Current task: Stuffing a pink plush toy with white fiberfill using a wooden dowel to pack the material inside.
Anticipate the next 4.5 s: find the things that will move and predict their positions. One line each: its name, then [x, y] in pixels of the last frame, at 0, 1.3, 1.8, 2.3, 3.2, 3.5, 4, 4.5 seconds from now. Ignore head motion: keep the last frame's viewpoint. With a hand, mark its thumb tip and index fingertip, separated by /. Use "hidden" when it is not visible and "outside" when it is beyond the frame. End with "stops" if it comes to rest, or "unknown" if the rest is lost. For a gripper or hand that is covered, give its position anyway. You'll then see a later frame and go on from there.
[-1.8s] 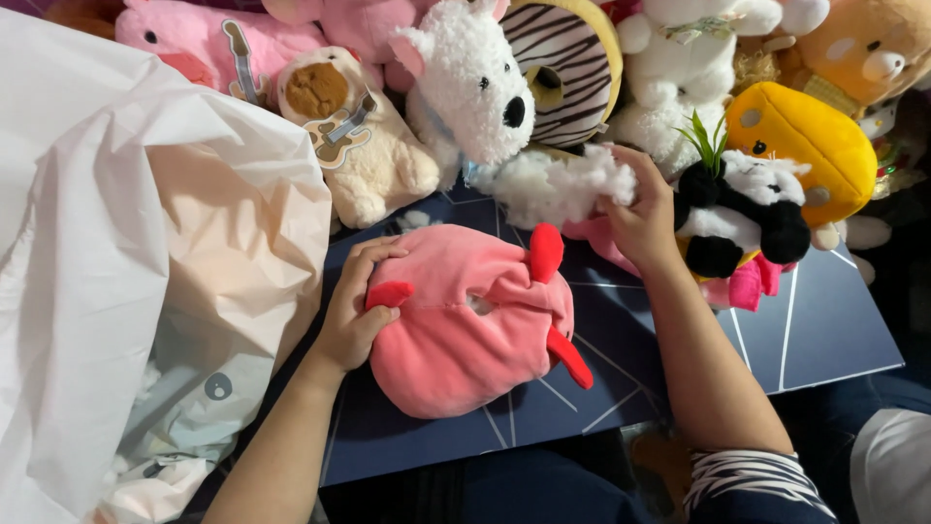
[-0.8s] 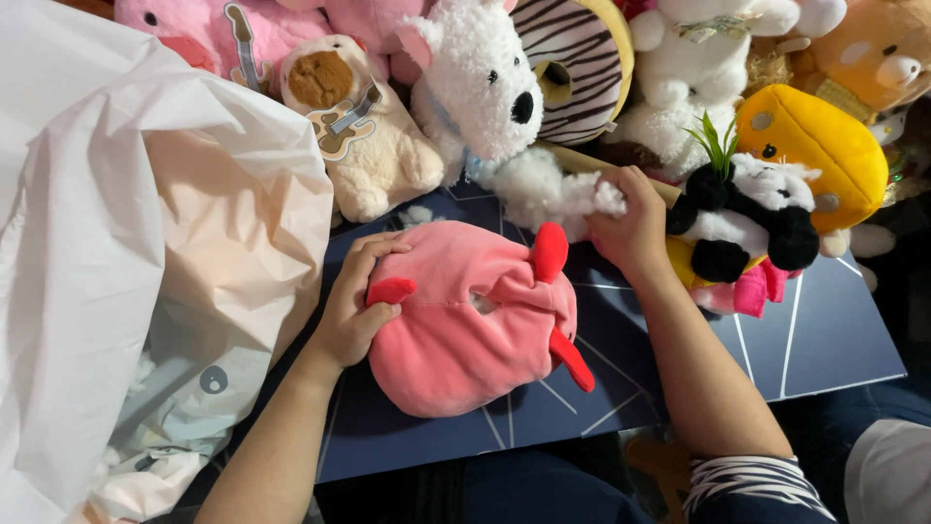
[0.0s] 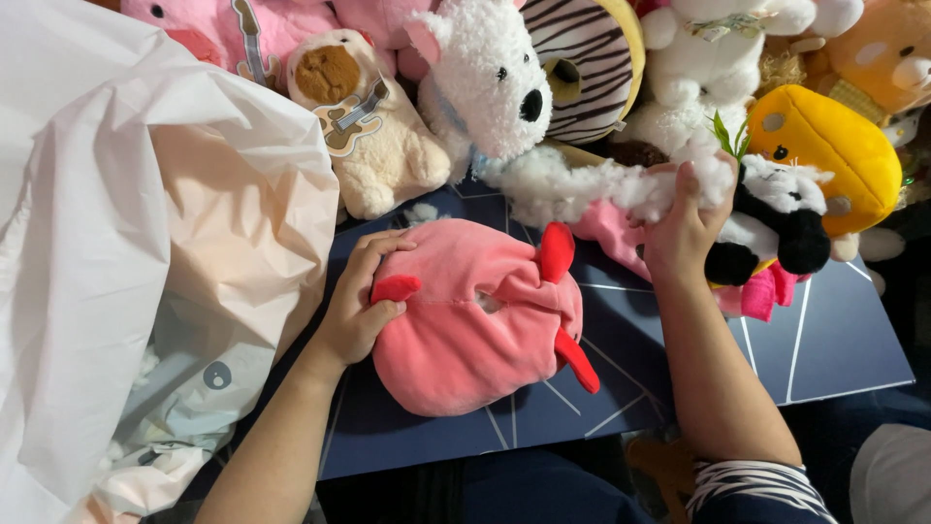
tuft of white fiberfill: [678, 179] [650, 202] [501, 311] [481, 301] [478, 288] [488, 277] [479, 283] [495, 280]
left hand: [404, 302]/[410, 250] [393, 278]/[409, 243] [399, 278]/[410, 246] [397, 277]/[410, 247] stops
right hand: [698, 168]/[709, 156] [641, 224]/[650, 207] [493, 310]/[497, 300] [484, 308]/[479, 300] [481, 319]/[486, 307] [498, 292]/[482, 281] [476, 322]/[491, 302] [576, 211]/[579, 204]

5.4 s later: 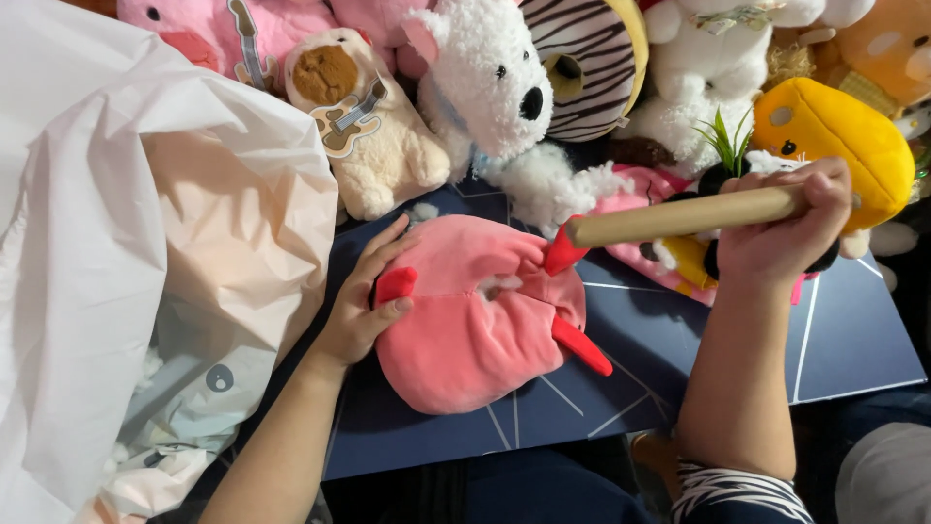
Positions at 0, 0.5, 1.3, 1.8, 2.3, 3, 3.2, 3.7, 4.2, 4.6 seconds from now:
wooden dowel: [695, 214] [541, 275] [560, 291] [506, 272] [516, 251] [560, 246] [525, 257] [566, 239] [478, 305] [538, 261]
left hand: [410, 299]/[415, 239] [404, 288]/[417, 247] [408, 292]/[399, 215] [420, 307]/[421, 236] [419, 301]/[418, 232] [417, 300]/[416, 227] [421, 305]/[415, 229] [421, 296]/[406, 224] [444, 314]/[442, 243] [419, 295]/[395, 215]
right hand: [812, 174]/[786, 196] [603, 299]/[599, 284] [627, 340]/[626, 325] [512, 313]/[508, 302] [566, 249]/[549, 236] [629, 247]/[607, 231] [557, 281]/[552, 257] [649, 224]/[617, 226] [506, 314]/[499, 297] [612, 254]/[582, 244]

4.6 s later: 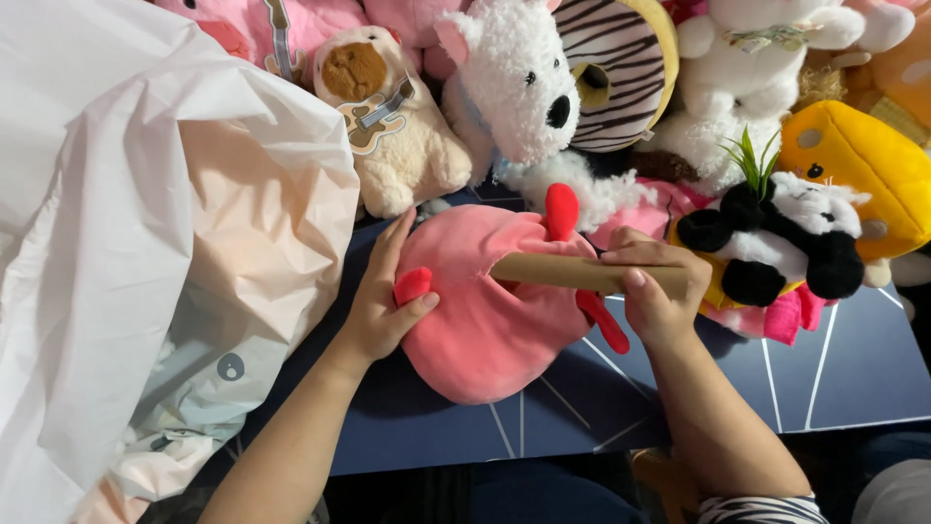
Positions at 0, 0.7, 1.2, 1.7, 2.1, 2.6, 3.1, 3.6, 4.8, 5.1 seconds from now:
pink plush toy with red limbs: [490, 304] [485, 304] [490, 299] [496, 306] [497, 319] [494, 325] [500, 320] [500, 327] [500, 333] [494, 339]
wooden dowel: [573, 272] [527, 297] [632, 252] [663, 225] [562, 195] [548, 206] [637, 224] [549, 228] [509, 232] [509, 232]
left hand: [435, 297]/[416, 215] [455, 314]/[465, 254] [430, 294]/[434, 228] [436, 297]/[428, 224] [447, 312]/[437, 257] [444, 306]/[448, 267] [406, 285]/[441, 241] [411, 294]/[441, 239] [441, 319]/[431, 265] [430, 316]/[429, 268]
right hand: [634, 268]/[603, 256] [512, 298]/[509, 282] [721, 236]/[697, 246] [759, 209]/[732, 224] [628, 228]/[611, 204] [609, 237]/[594, 215] [730, 225]/[693, 228] [605, 237]/[596, 223] [575, 243]/[575, 234] [604, 216]/[606, 204]

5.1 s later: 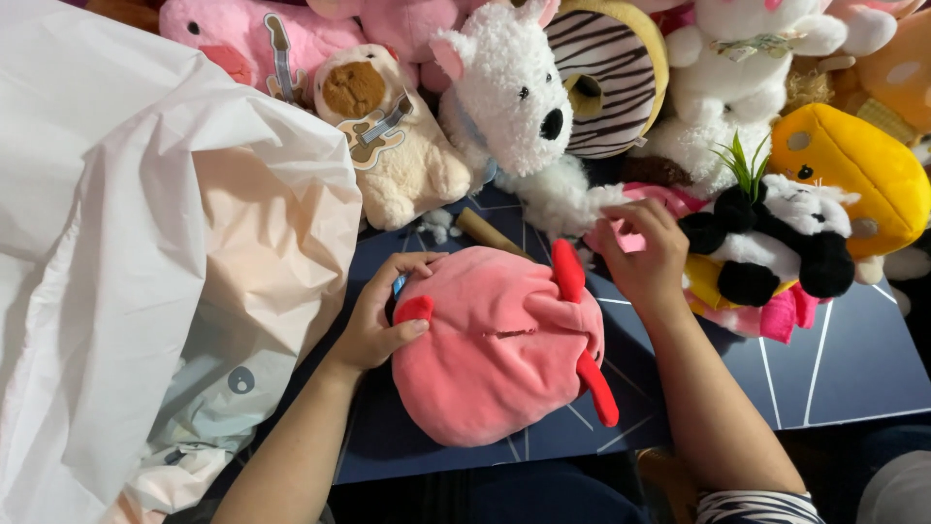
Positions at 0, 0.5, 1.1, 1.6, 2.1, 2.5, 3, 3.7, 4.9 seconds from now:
pink plush toy with red limbs: [495, 345] [495, 345] [491, 344] [482, 339] [483, 338] [483, 339] [476, 338] stops
tuft of white fiberfill: [599, 205] [595, 218] [635, 216] [600, 252] [594, 247] [636, 200] [518, 325] [499, 329] [503, 311]
left hand: [432, 324]/[430, 277] [432, 326]/[432, 278] [426, 318]/[426, 273] [414, 309]/[416, 265] [417, 307]/[416, 264] [415, 308]/[417, 264] [420, 310]/[419, 268] [422, 307]/[419, 268] [428, 307]/[425, 266]
right hand: [599, 221]/[601, 210] [569, 236]/[586, 214] [656, 212]/[634, 187] [630, 203]/[628, 189] [591, 253]/[587, 235] [640, 206]/[650, 203] [527, 346]/[526, 328] [516, 373]/[504, 358] [501, 333]/[500, 320]

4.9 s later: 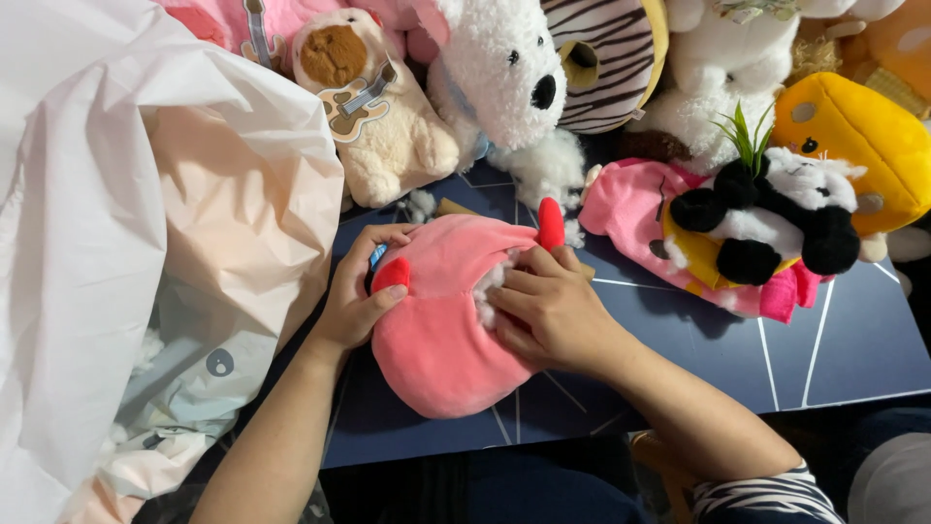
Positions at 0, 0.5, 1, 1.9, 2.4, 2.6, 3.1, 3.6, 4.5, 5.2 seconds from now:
wooden dowel: [461, 211] [461, 211] [461, 211] [461, 211] [461, 211] [461, 211] [461, 211] [461, 211] [720, 236] [583, 293]
small wisp of white fiberfill: hidden hidden hidden [569, 199] [631, 169] [597, 207] [492, 285] hidden hidden hidden
left hand: [413, 286]/[411, 245] [411, 285]/[409, 245] [410, 282]/[408, 243] [412, 286]/[409, 244] [412, 287]/[410, 244] [409, 286]/[409, 244] [410, 284]/[408, 245] [409, 282]/[407, 243] [400, 285]/[413, 230] [408, 283]/[421, 222]
right hand: [490, 313]/[489, 301] [480, 316]/[489, 278] [488, 302]/[480, 292] [549, 242]/[549, 235] [613, 188]/[610, 178] [593, 211]/[620, 192] [484, 295]/[491, 298] [585, 229]/[583, 225] [848, 205]/[839, 210] [640, 307]/[645, 300]

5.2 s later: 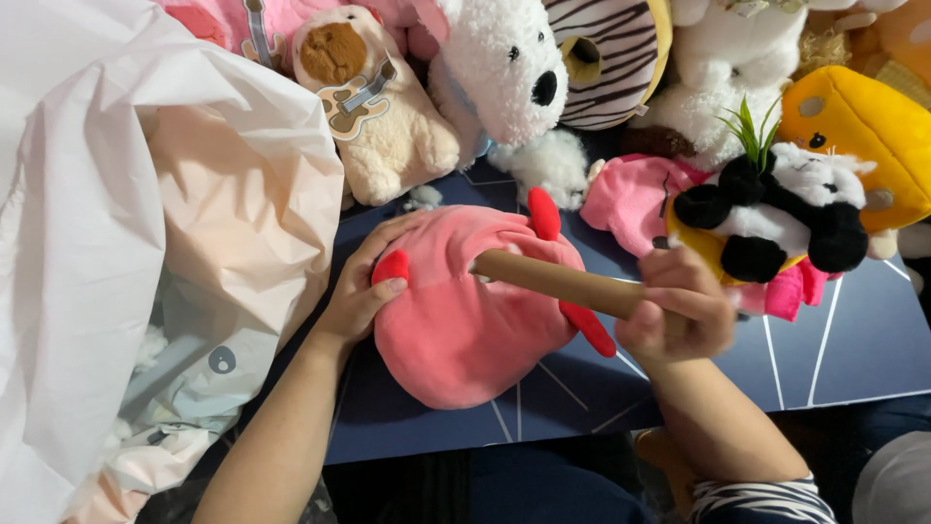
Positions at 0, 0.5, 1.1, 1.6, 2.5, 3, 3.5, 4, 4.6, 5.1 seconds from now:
wooden dowel: [579, 287] [553, 297] [519, 271] [548, 257] [525, 261] [531, 246] [522, 268] [598, 233] [531, 230] [538, 217]
left hand: [408, 279]/[421, 218] [407, 279]/[420, 224] [415, 284]/[419, 215] [421, 285]/[420, 211] [413, 287]/[423, 225] [409, 274]/[425, 222] [421, 282]/[439, 232] [416, 302]/[421, 222] [417, 291]/[419, 218] [410, 279]/[405, 231]
right hand: [642, 303]/[647, 295] [561, 310]/[577, 291] [531, 303]/[542, 298] [575, 257]/[583, 254] [548, 254]/[549, 237] [593, 207]/[583, 215] [528, 251]/[537, 238] [695, 182]/[695, 197] [596, 206]/[596, 207] [596, 197]/[590, 193]

